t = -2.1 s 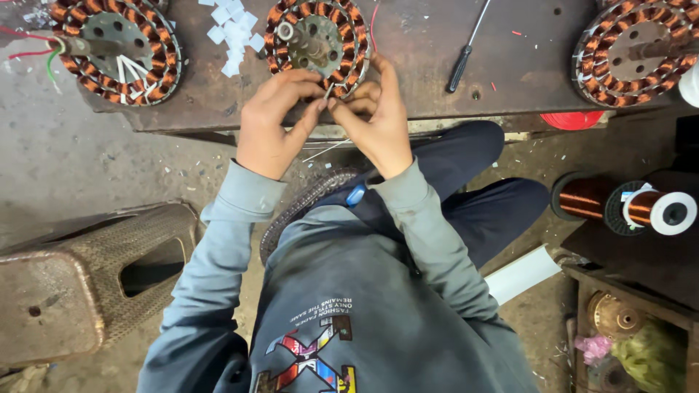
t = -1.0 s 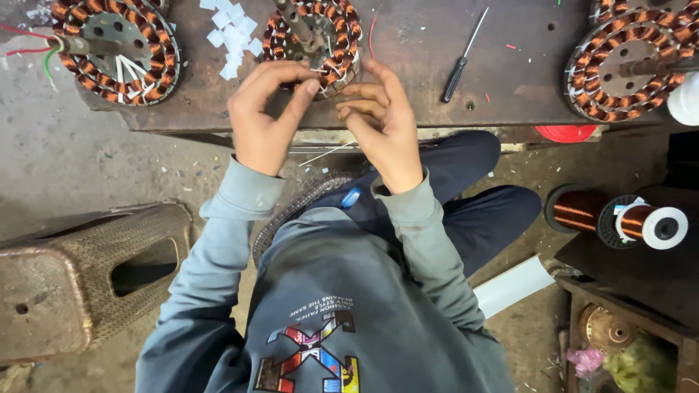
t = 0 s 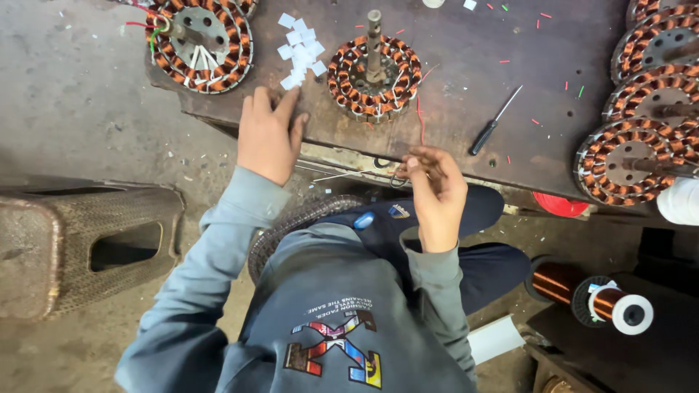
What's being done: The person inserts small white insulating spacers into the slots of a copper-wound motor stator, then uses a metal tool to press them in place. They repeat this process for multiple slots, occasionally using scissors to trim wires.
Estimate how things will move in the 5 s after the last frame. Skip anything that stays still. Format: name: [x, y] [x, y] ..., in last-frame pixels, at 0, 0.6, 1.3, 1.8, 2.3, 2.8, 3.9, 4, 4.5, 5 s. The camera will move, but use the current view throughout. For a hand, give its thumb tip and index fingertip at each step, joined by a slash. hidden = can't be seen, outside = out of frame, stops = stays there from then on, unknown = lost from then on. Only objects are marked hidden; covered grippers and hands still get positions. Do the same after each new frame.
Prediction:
copper-wound stator with steel shaft: [375, 76] [375, 76] [375, 76] [375, 76] [375, 76] [386, 72] [388, 79] [388, 84] stops
small white insulating spacer: hidden [357, 170] [398, 168] [409, 166] [405, 164] [400, 115] hidden hidden hidden hidden
left hand: [302, 119]/[294, 89] [349, 164]/[351, 155] [387, 173]/[395, 160] [397, 165]/[396, 157] [382, 170]/[393, 157] [391, 114]/[397, 91] [392, 109]/[394, 99] [386, 120]/[391, 108] [394, 127]/[385, 117] [392, 131]/[384, 115]
right hand: [412, 162]/[414, 151] [383, 178]/[386, 155] [401, 175]/[408, 164] [407, 173]/[411, 171] [415, 171]/[404, 170] [401, 127]/[410, 120] [395, 126]/[405, 118] [398, 138]/[406, 129] [400, 142]/[405, 131] [409, 154]/[418, 140]

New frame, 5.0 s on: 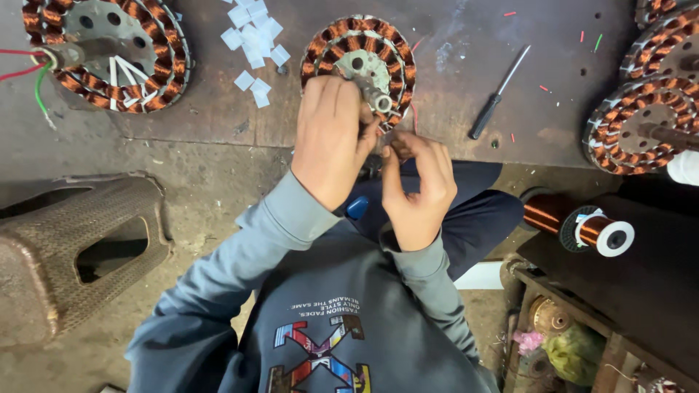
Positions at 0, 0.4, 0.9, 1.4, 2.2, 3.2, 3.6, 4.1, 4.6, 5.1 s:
copper-wound stator with steel shaft: [358, 74] [366, 78] [370, 67] [361, 70] [356, 71] [363, 97] stops
small white insulating spacer: [260, 87] [260, 87] [260, 87] hidden hidden [273, 123] [304, 159] [341, 203] [373, 210] [377, 205]
small white insulating spacer: [261, 98] [261, 98] [261, 98] hidden hidden [279, 129] [286, 144] stops
left hand: [369, 125]/[356, 109] [371, 122]/[356, 104] [336, 107]/[362, 95] [305, 108]/[349, 94] [324, 92]/[335, 76] [291, 164]/[270, 132] [274, 130]/[266, 122] [332, 196]/[334, 174] [365, 201]/[372, 187] [366, 199]/[365, 193]
right hand: [391, 150]/[400, 134] [397, 161]/[407, 149] [411, 176]/[416, 166] [418, 183]/[425, 172] [413, 185]/[422, 170] [389, 183]/[391, 170] [376, 183]/[377, 171] [355, 210]/[360, 186] [373, 211]/[379, 200] [380, 203]/[383, 192]

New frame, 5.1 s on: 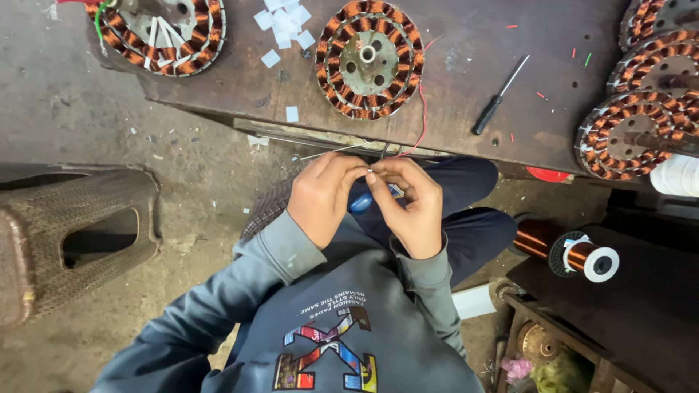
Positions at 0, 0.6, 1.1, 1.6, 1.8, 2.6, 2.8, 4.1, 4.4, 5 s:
copper-wound stator with steel shaft: [369, 60] [369, 60] [356, 51] [362, 49] [362, 49] [360, 50] [358, 49] [363, 57] stops
small white insulating spacer: [369, 170] [372, 174] [387, 96] hidden hidden hidden hidden hidden hidden hidden
left hand: [358, 170]/[357, 164] [363, 172]/[360, 177] [379, 119]/[368, 93] [365, 92]/[362, 88] [370, 90]/[364, 87] [365, 91]/[362, 85] [365, 89]/[360, 85] [351, 89]/[340, 32] [351, 95]/[344, 37] [356, 94]/[348, 43]
right hand: [371, 177]/[374, 167] [378, 192]/[380, 168] [401, 104]/[405, 91] [377, 97]/[376, 78] [377, 101]/[372, 80] [376, 100]/[382, 94] [374, 103]/[379, 94] [380, 100]/[390, 100] [386, 99]/[399, 98] [377, 98]/[400, 80]

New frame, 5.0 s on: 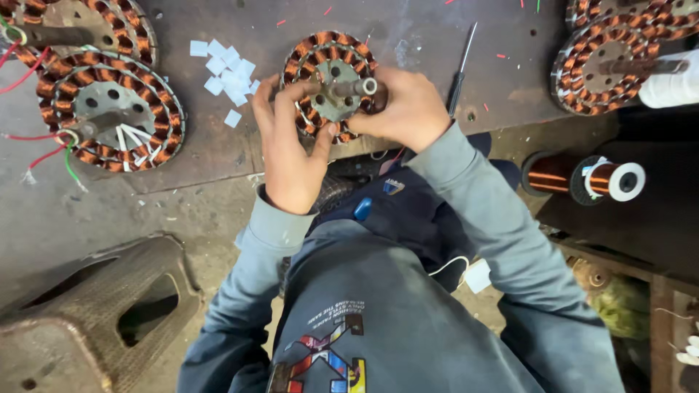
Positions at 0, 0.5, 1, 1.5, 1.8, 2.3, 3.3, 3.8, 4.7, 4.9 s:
copper-wound stator with steel shaft: [330, 86] [338, 68] [340, 69] [342, 72] [347, 71] [342, 78] [340, 69] [344, 68] [348, 77] [347, 79]
left hand: [333, 125]/[310, 85] [319, 67]/[312, 41] [323, 70]/[322, 40] [330, 70]/[331, 37] [301, 114]/[285, 95] [364, 137]/[376, 127] [358, 137]/[357, 130] [335, 115]/[342, 114] [321, 135]/[330, 130] [325, 136]/[334, 131]
right hand: [355, 118]/[373, 93] [371, 118]/[370, 104] [363, 108]/[367, 102] [350, 131]/[364, 112] [354, 124]/[359, 117] [394, 132]/[389, 134] [377, 120]/[385, 115] [369, 129]/[382, 123] [352, 146]/[357, 141] [365, 132]/[367, 122]

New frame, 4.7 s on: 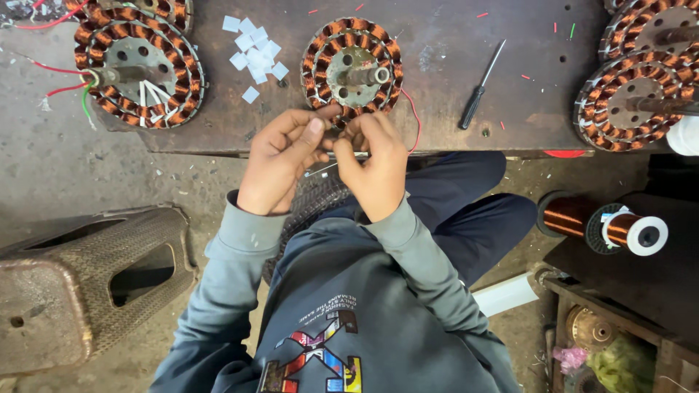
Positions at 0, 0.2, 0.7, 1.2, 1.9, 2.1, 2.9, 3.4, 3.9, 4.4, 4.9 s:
left hand: [314, 123]/[325, 121] [318, 125]/[328, 122] [318, 126]/[323, 120] [312, 115]/[316, 106] [318, 128]/[325, 117] [315, 107]/[321, 100] [340, 155]/[338, 146] [314, 122]/[303, 115] [318, 130]/[326, 126] [331, 146]/[329, 135] [329, 143]/[337, 139]
right hand: [344, 140]/[350, 136] [357, 127]/[360, 118] [338, 118]/[343, 121] [346, 111]/[356, 120] [338, 126]/[346, 124] [331, 129]/[341, 128] [332, 122]/[344, 110] [329, 120]/[333, 118] [321, 146]/[328, 143] [341, 125]/[340, 130] [338, 158]/[332, 165]

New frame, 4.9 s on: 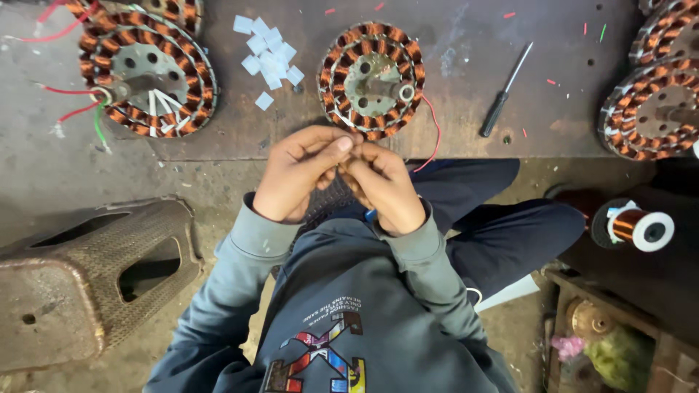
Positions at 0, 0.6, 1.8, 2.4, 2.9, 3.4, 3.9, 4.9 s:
left hand: [342, 148]/[350, 143] [344, 149]/[343, 140] [359, 184]/[354, 165] [355, 186]/[351, 169] [340, 168]/[336, 160] [356, 182]/[354, 168] [353, 173]/[360, 160] [346, 167]/[339, 151]
right hand: [350, 163]/[344, 170] [378, 140]/[375, 157] [367, 157]/[364, 157] [362, 156]/[362, 157] [355, 155]/[358, 155] [376, 160]/[364, 161] [354, 179]/[355, 186] [385, 155]/[382, 165]

